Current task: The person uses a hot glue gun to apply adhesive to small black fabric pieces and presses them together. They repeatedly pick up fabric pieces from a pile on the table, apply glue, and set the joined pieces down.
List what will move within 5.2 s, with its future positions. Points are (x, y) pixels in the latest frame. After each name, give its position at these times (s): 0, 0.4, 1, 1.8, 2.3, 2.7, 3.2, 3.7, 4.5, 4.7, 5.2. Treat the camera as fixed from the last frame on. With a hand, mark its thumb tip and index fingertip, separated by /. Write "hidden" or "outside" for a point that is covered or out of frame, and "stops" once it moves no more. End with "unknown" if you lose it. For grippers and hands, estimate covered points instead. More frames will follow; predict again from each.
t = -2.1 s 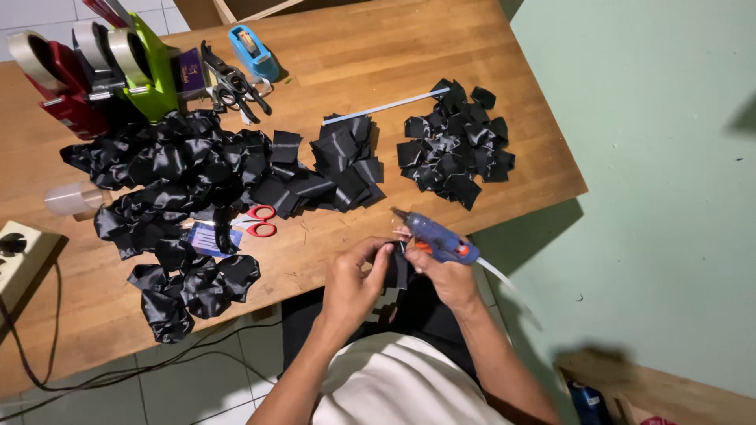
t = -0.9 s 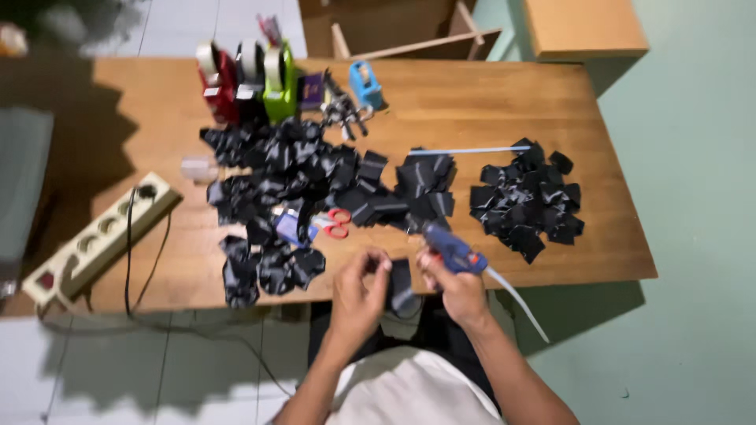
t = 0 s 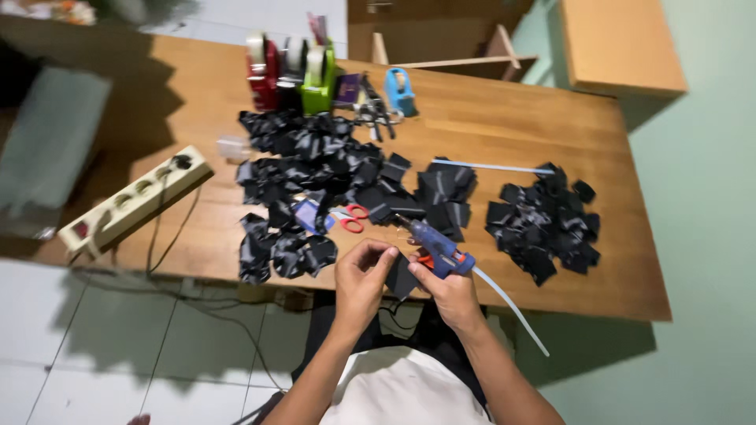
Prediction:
blue hot glue gun: (437, 246) (443, 249) (474, 256) (486, 274) (472, 274) (466, 271) (482, 268) (477, 266) (483, 257) (484, 256) (476, 275)
black fabric piece: (400, 275) (405, 275) (427, 269) (412, 234) (413, 236) (408, 233) (433, 253) (437, 259) (442, 260) (444, 260) (423, 237)
left hand: (397, 250)/(395, 249) (392, 251)/(393, 260) (424, 275)/(425, 273) (410, 242)/(407, 236) (410, 242)/(409, 239) (406, 240)/(404, 237) (438, 268)/(436, 270) (440, 269)/(442, 272) (445, 279)/(439, 274) (438, 272)/(437, 268) (412, 247)/(416, 236)
right hand: (408, 266)/(412, 245) (418, 265)/(418, 246) (447, 265)/(449, 249) (486, 281)/(463, 273) (465, 272)/(459, 285) (455, 275)/(450, 276) (449, 269)/(453, 263) (448, 267)/(453, 264) (458, 260)/(460, 259) (458, 260)/(459, 257) (467, 273)/(467, 284)

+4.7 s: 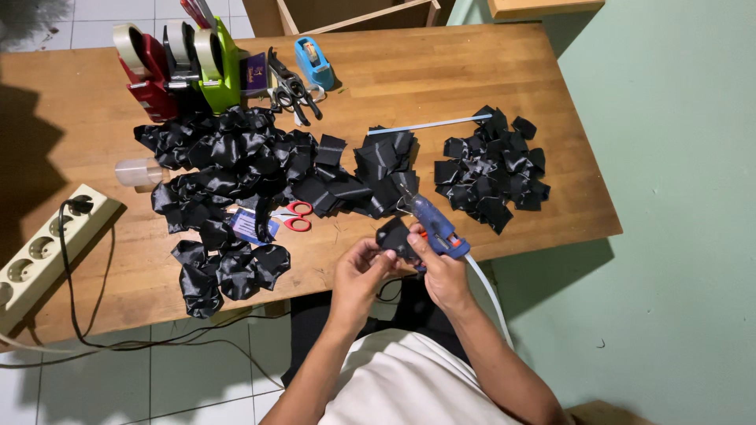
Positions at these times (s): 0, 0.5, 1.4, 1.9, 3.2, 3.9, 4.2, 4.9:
blue hot glue gun: (435, 224) (427, 252) (434, 244) (431, 256) (439, 242) (431, 235) (441, 232) (499, 214)
black fabric piece: (396, 238) (366, 223) (375, 225) (375, 232) (391, 234) (392, 237) (391, 234) (463, 201)
left hand: (393, 253)/(391, 249) (357, 237)/(359, 225) (369, 239)/(371, 231) (361, 241)/(366, 229) (394, 247)/(396, 237) (388, 248)/(381, 238) (392, 250)/(384, 237) (375, 243)/(375, 235)
right hand: (410, 235)/(411, 232) (415, 255)/(420, 263) (408, 254)/(406, 246) (418, 257)/(428, 264) (406, 244)/(412, 240) (402, 246)/(408, 242) (410, 242)/(412, 235) (474, 214)/(475, 205)

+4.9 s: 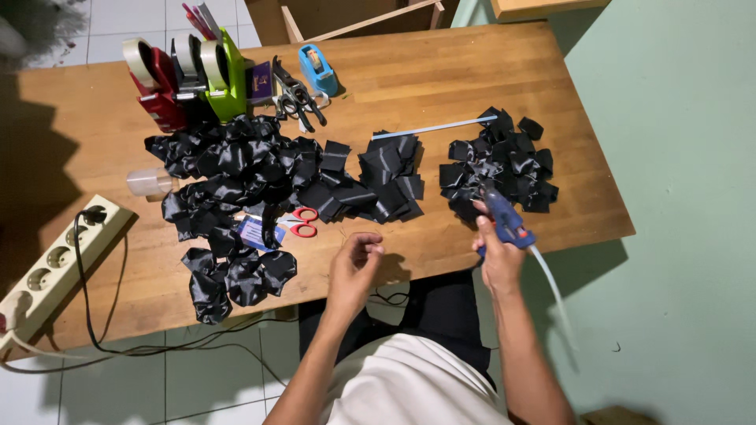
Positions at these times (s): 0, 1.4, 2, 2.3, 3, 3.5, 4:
blue hot glue gun: (504, 217) (446, 225) (447, 226) (459, 225) (435, 254) (434, 255) (431, 242)
black fabric piece: hidden (406, 268) (383, 258) (355, 250) (361, 249) (362, 250) (386, 259)
left hand: (380, 248)/(380, 239) (368, 263)/(379, 271) (378, 248)/(375, 255) (351, 244)/(348, 227) (361, 247)/(360, 230) (361, 249)/(362, 236) (386, 255)/(386, 250)
right hand: (479, 218)/(480, 208) (415, 250)/(420, 236) (414, 248)/(417, 240) (426, 242)/(429, 233) (425, 257)/(422, 264) (425, 258)/(433, 268) (397, 266)/(402, 251)

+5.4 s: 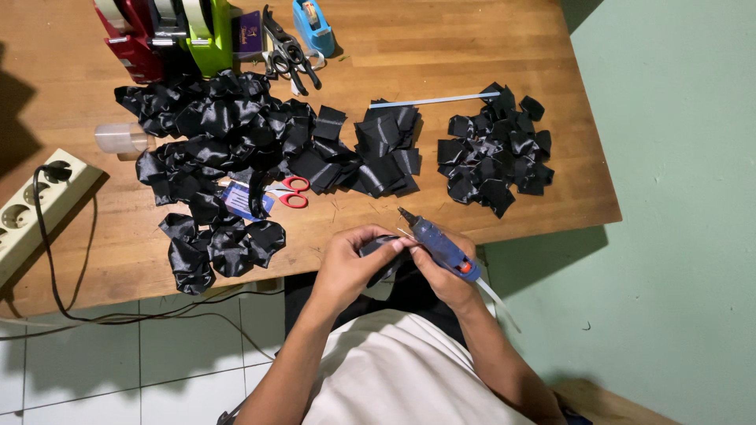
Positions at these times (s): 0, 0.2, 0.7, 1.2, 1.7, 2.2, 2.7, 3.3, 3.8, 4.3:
blue hot glue gun: (441, 247) (445, 240) (436, 231) (445, 242) (432, 246) (440, 236) (440, 224) (438, 250) (436, 252) (436, 227)
black fabric piece: (383, 254) (386, 252) (390, 260) (377, 244) (378, 242) (379, 247) (393, 261) (393, 263) (393, 264) (399, 254)
left hand: (407, 242)/(405, 241) (398, 243)/(397, 244) (398, 241)/(404, 230) (367, 221)/(375, 217) (366, 219)/(375, 216) (369, 223)/(376, 219) (388, 238)/(396, 236) (388, 234)/(399, 242) (391, 238)/(393, 240) (391, 237)/(384, 224)
right hand: (411, 243)/(408, 240) (416, 243)/(411, 238) (406, 237)/(408, 236) (442, 248)/(429, 244) (420, 250)/(434, 258) (424, 239)/(424, 240) (403, 230)/(405, 225) (402, 238)/(401, 237) (406, 241)/(402, 240) (400, 240)/(403, 230)

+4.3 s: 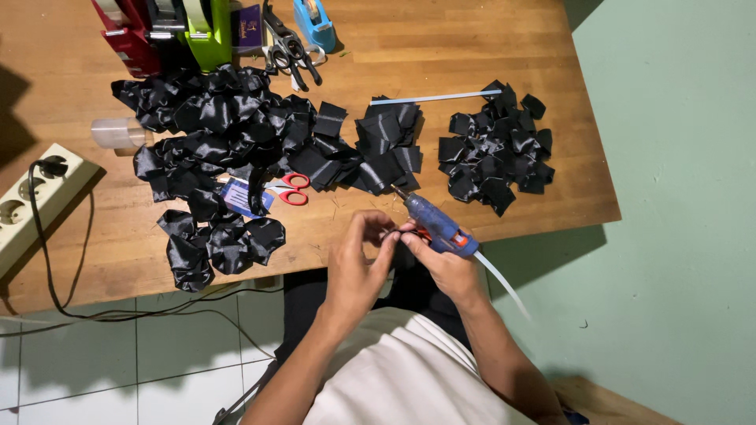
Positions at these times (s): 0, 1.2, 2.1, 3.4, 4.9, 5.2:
blue hot glue gun: (438, 224) (441, 224) (456, 219) (441, 242) (446, 222) (447, 217)
black fabric piece: (402, 251) (404, 262) (401, 256) (362, 195) (397, 224) (394, 225)
left hand: (393, 235)/(387, 221) (391, 238)/(383, 238) (387, 233)/(378, 233) (364, 211)/(364, 213) (402, 233)/(407, 234) (409, 237)/(405, 234)
right hand: (402, 238)/(405, 227) (406, 240)/(410, 234) (424, 227)/(417, 221) (433, 245)/(424, 247) (407, 229)/(411, 225) (416, 229)/(419, 222)

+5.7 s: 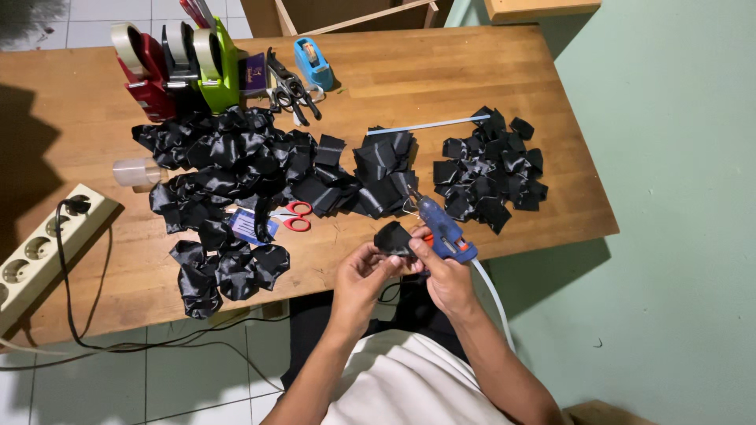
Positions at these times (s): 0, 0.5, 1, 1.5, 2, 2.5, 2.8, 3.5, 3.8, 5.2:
blue hot glue gun: (443, 228) (433, 256) (431, 247) (452, 248) (442, 242) (433, 237) (436, 238) (436, 233) (447, 232) (527, 201)
black fabric piece: (395, 240) (365, 223) (373, 229) (383, 231) (396, 241) (393, 240) (391, 242) (397, 258) (392, 251) (485, 174)
left hand: (401, 258)/(397, 252) (363, 239)/(363, 229) (363, 242)/(372, 231) (379, 245)/(383, 238) (399, 258)/(404, 249) (392, 254)/(379, 239) (389, 255)/(375, 238) (395, 267)/(393, 255) (381, 253)/(384, 247) (364, 246)/(376, 258)
right hand: (412, 239)/(414, 236) (421, 257)/(422, 265) (421, 252)/(428, 256) (414, 260)/(416, 244) (410, 249)/(417, 246) (398, 250)/(407, 247) (406, 246)/(409, 242) (401, 244)/(407, 240) (410, 242)/(407, 235) (496, 200)/(499, 189)

